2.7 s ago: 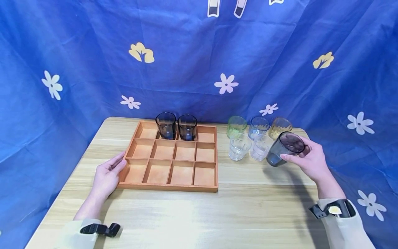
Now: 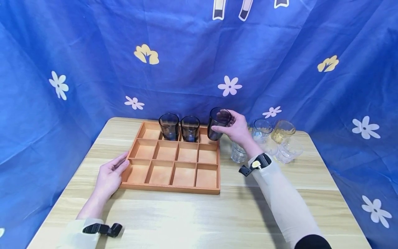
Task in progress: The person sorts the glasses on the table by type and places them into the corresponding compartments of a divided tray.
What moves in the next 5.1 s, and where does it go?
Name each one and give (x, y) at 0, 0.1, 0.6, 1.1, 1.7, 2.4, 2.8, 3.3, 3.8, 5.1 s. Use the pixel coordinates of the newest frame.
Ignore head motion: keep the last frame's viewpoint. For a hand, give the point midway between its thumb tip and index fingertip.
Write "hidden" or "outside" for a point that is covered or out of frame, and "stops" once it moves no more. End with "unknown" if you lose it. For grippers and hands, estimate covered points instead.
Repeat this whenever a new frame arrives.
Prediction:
dark tinted glass: (218, 124) (217, 125) (212, 127) (209, 128) (208, 129) (212, 129) stops
right hand: (206, 120) (205, 120) (199, 124) (197, 126) (196, 128) (204, 126) (215, 123) (229, 125) (235, 136) (231, 144)

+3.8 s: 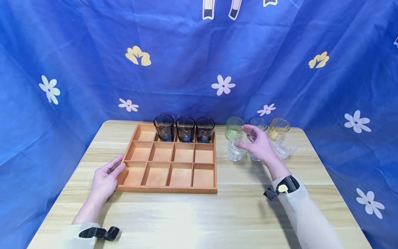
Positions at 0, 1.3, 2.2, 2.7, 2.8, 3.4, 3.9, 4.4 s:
clear faceted glass: (236, 149) (236, 148) (235, 148) (234, 145) (233, 144) (221, 138) (205, 136) (191, 138)
right hand: (230, 135) (227, 143) (226, 144) (224, 141) (224, 140) (214, 135) (198, 134) (181, 136)

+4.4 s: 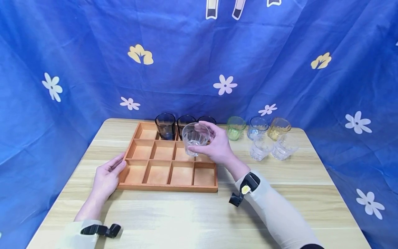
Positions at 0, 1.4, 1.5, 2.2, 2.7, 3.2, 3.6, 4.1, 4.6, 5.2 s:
clear faceted glass: (196, 139) (167, 142) (165, 142) (163, 144) (163, 146) stops
right hand: (183, 136) (152, 138) (151, 139) (149, 140) (148, 144) (148, 146) (150, 145) (163, 145) (180, 147) (213, 148)

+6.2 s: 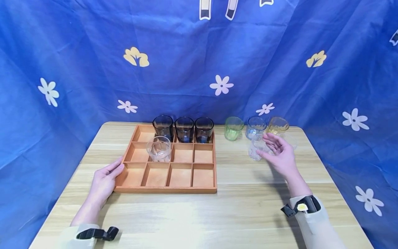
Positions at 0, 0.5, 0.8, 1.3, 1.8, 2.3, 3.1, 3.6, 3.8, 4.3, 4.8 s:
clear faceted glass: (258, 149) (258, 149) (258, 149) (259, 147) (259, 147) (257, 147) (244, 142) (229, 140) (223, 141) (210, 141) (198, 141)
right hand: (253, 144) (260, 144) (258, 146) (251, 143) (249, 142) (247, 142) (232, 139) (218, 138) (211, 138) (197, 139) (185, 139)

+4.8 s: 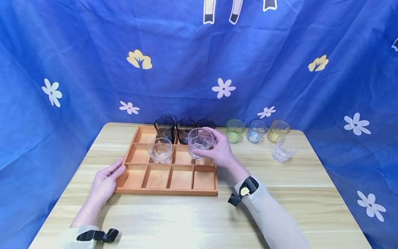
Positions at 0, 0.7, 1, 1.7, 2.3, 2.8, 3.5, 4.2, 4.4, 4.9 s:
clear faceted glass: (200, 143) (190, 147) (188, 147) (184, 150) stops
right hand: (187, 141) (177, 143) (175, 145) (170, 150) (170, 152) (173, 151) (184, 152) (206, 153) (213, 152) (231, 148)

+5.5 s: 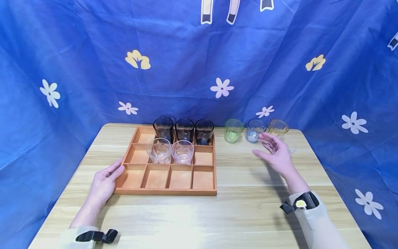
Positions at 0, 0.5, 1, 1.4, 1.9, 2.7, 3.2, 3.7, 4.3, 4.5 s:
clear faceted glass: (287, 145) (287, 145) (287, 145) (287, 145) (282, 148) (281, 149) (274, 150) (264, 150) (248, 151) (243, 151)
right hand: (249, 143) (267, 141) (284, 140) (285, 143) (278, 145) (274, 143) (266, 145) (255, 146) (239, 147) (233, 147)

